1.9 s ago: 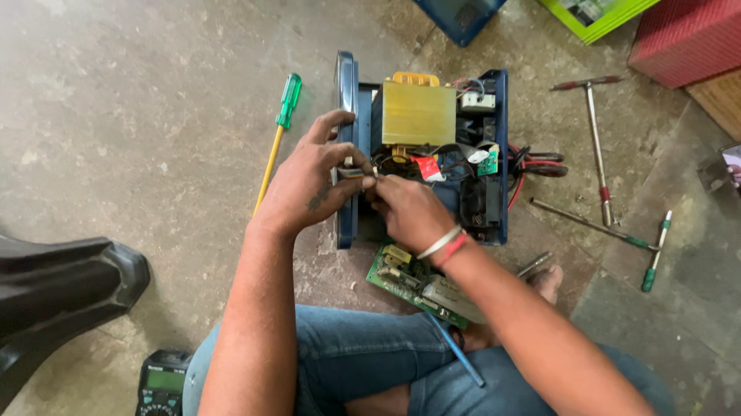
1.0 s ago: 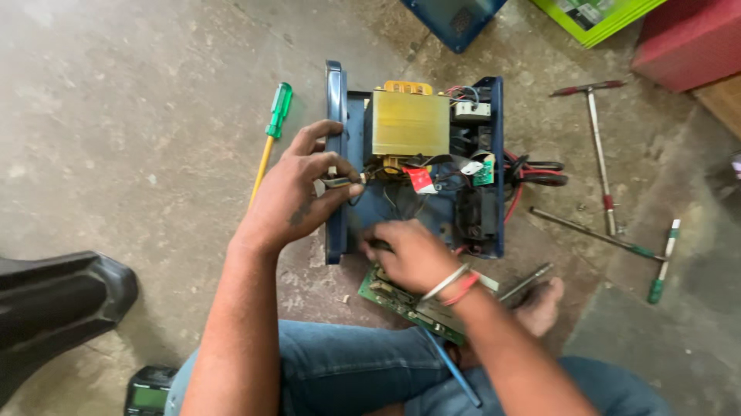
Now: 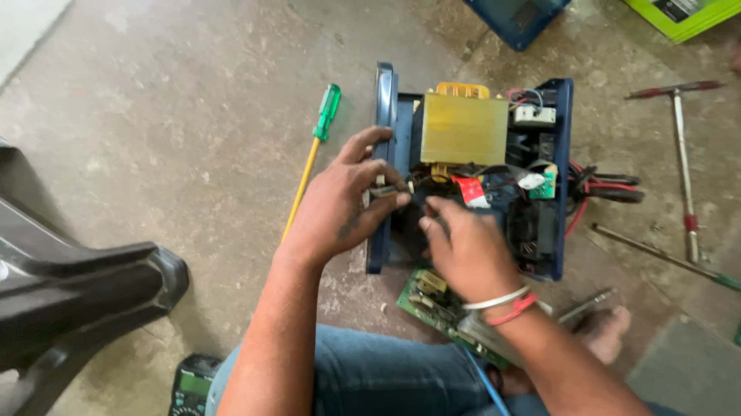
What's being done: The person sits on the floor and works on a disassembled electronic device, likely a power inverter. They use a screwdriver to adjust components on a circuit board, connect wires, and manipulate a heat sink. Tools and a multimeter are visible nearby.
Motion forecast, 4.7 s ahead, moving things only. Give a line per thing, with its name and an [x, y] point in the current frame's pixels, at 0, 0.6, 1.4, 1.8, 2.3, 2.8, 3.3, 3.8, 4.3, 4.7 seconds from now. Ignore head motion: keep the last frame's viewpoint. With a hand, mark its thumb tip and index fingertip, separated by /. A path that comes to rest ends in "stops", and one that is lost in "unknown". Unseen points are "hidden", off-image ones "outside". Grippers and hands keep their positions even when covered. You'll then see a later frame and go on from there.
green circuit board with heat sinks: [454, 314] [454, 314] [454, 314] [454, 314] [454, 314] [454, 314] [454, 314] [479, 314] [472, 305] [468, 304]
black paintbrush: [419, 220] [429, 221] [522, 252] [512, 222] [506, 264] [698, 295] [567, 275] stops
grey ribbon cable with white connector: [390, 188] [395, 194] [395, 193] [398, 192] [400, 190] [401, 194] [396, 200] [398, 204] [400, 209] [404, 225]
left hand: [403, 203]/[394, 187] [412, 202]/[407, 187] [410, 204]/[403, 190] [412, 202]/[404, 187] [414, 202]/[405, 187] [414, 207]/[410, 188] [411, 213]/[408, 193] [411, 216]/[410, 197] [413, 222]/[409, 195] [417, 245]/[421, 199]
right hand: [416, 228]/[422, 211] [442, 235]/[436, 205] [535, 272]/[528, 236] [514, 251]/[510, 220] [502, 258]/[490, 243] [715, 326]/[718, 290] [526, 348]/[533, 304] [485, 366]/[506, 277] [482, 367]/[496, 276] [481, 365]/[497, 271]

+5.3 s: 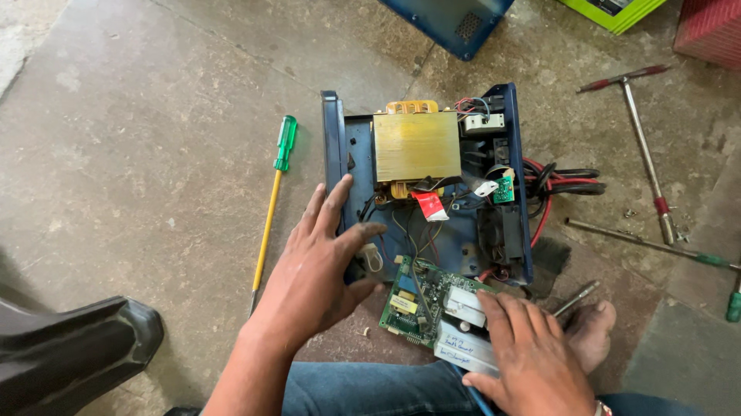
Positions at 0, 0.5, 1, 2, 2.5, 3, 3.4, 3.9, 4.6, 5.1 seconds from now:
green circuit board with heat sinks: [447, 314] [455, 326] [446, 343] [445, 345] [460, 333] [424, 348] [423, 323] [436, 328] [405, 310] [402, 321]
small orange blade fuse: hidden hidden [486, 327] [481, 323] [496, 313] [435, 324] [433, 299] [447, 315] [443, 329] [441, 338]
left hand: [375, 291]/[383, 223] [419, 376]/[442, 332] [437, 361]/[448, 338] [453, 388]/[459, 321] [400, 364]/[397, 342] [391, 346]/[412, 323] [385, 324]/[414, 306] [400, 353]/[414, 323] [391, 351]/[365, 299] [378, 324]/[388, 309]
right hand: [467, 380]/[489, 291] [508, 348]/[501, 306] [498, 343]/[500, 333] [488, 356]/[501, 295] [487, 352]/[495, 305] [480, 399]/[466, 319] [475, 372]/[463, 304] [498, 346]/[467, 313] [467, 364]/[446, 339] [455, 364]/[444, 327]

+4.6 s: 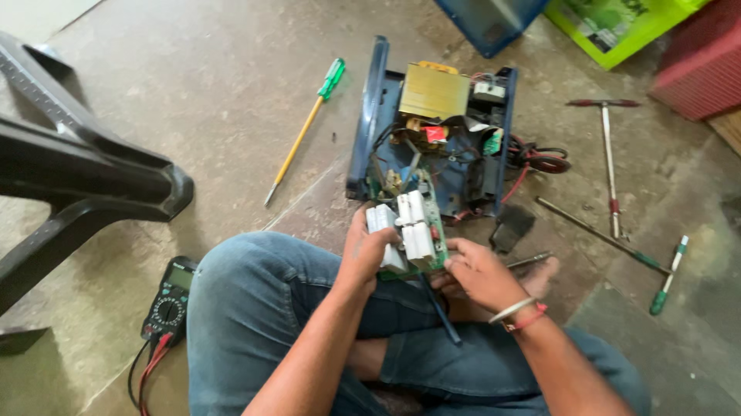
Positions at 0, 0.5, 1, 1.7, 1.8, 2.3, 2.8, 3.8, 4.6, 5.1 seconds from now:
green circuit board with heat sinks: [406, 225] [409, 226] [410, 222] [420, 226] [418, 224] [421, 223] stops
small orange blade fuse: [435, 233] [435, 231] [440, 227] [446, 231] [443, 229] [444, 231] [453, 231] stops
left hand: [395, 234]/[383, 202] [393, 208]/[399, 210] [398, 205]/[402, 206] [404, 212]/[409, 211] [403, 213]/[407, 212] [404, 214]/[406, 214] [410, 214]/[410, 214] [410, 213]/[399, 204] [413, 217]/[410, 214] [409, 211]/[405, 210]
right hand: [446, 262]/[433, 249] [442, 242]/[440, 220] [442, 238]/[440, 221] [449, 240]/[445, 226] [448, 238]/[444, 222] [445, 236]/[446, 226] [454, 244]/[453, 227] [454, 243]/[452, 227] stops

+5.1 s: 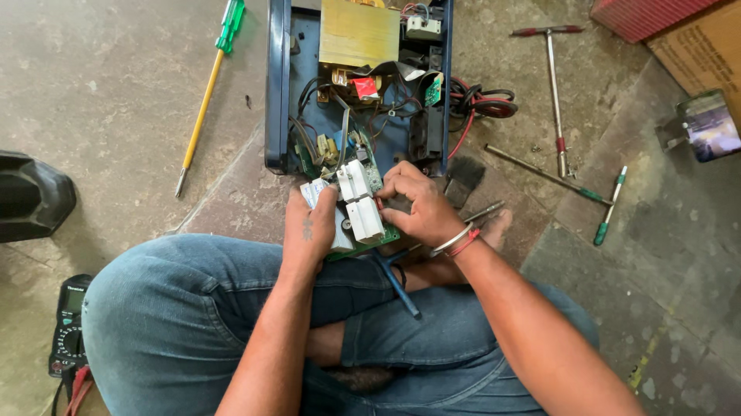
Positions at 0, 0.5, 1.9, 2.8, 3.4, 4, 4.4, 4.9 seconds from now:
small orange blade fuse: [380, 203] [384, 205] [381, 205] [380, 198] [379, 205] [380, 200] [393, 171] [417, 166]
right hand: [381, 215]/[384, 199] [386, 217]/[383, 201] [381, 215]/[383, 201] [381, 208]/[380, 197] [382, 216]/[378, 199] [388, 198]/[383, 197] [407, 165]/[394, 172] [430, 163]/[415, 157]

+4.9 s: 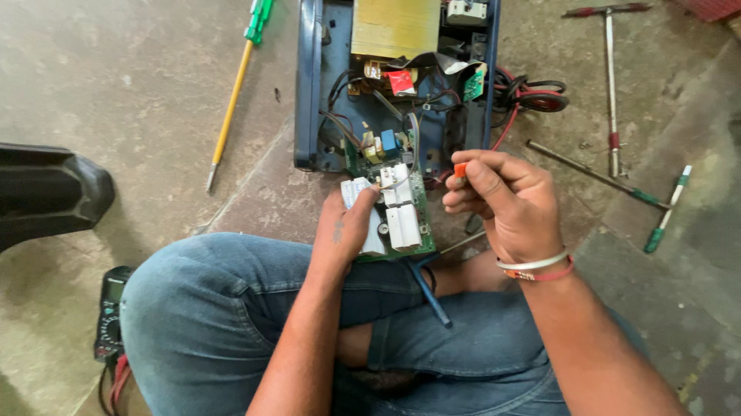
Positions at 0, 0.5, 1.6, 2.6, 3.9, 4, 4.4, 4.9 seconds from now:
green circuit board with heat sinks: [391, 199] [375, 203] [382, 202] [390, 198] stops
small orange blade fuse: [461, 170] [473, 227] hidden [416, 209] [426, 211] [427, 211] [422, 207] [421, 207]
right hand: [476, 167]/[460, 159] [481, 240]/[483, 210] [450, 221]/[446, 213] [419, 220]/[418, 206] [413, 247]/[418, 200] [400, 260]/[422, 198] [391, 252]/[418, 200] [390, 253]/[414, 199]

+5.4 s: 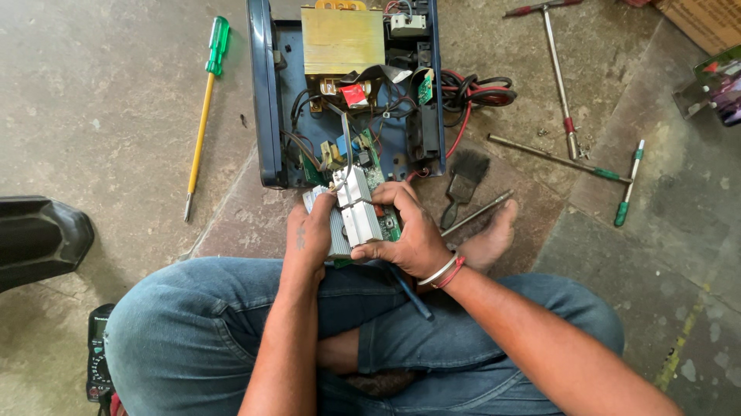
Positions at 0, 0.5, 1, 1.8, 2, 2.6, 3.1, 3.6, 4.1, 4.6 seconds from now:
right hand: [354, 258]/[372, 203] [388, 232]/[371, 198] [384, 217]/[383, 198] [378, 218]/[380, 205] [377, 217]/[378, 206] [383, 226]/[383, 208] [382, 228]/[380, 212] [379, 224]/[377, 210] [376, 224]/[371, 210] [374, 220]/[368, 207]

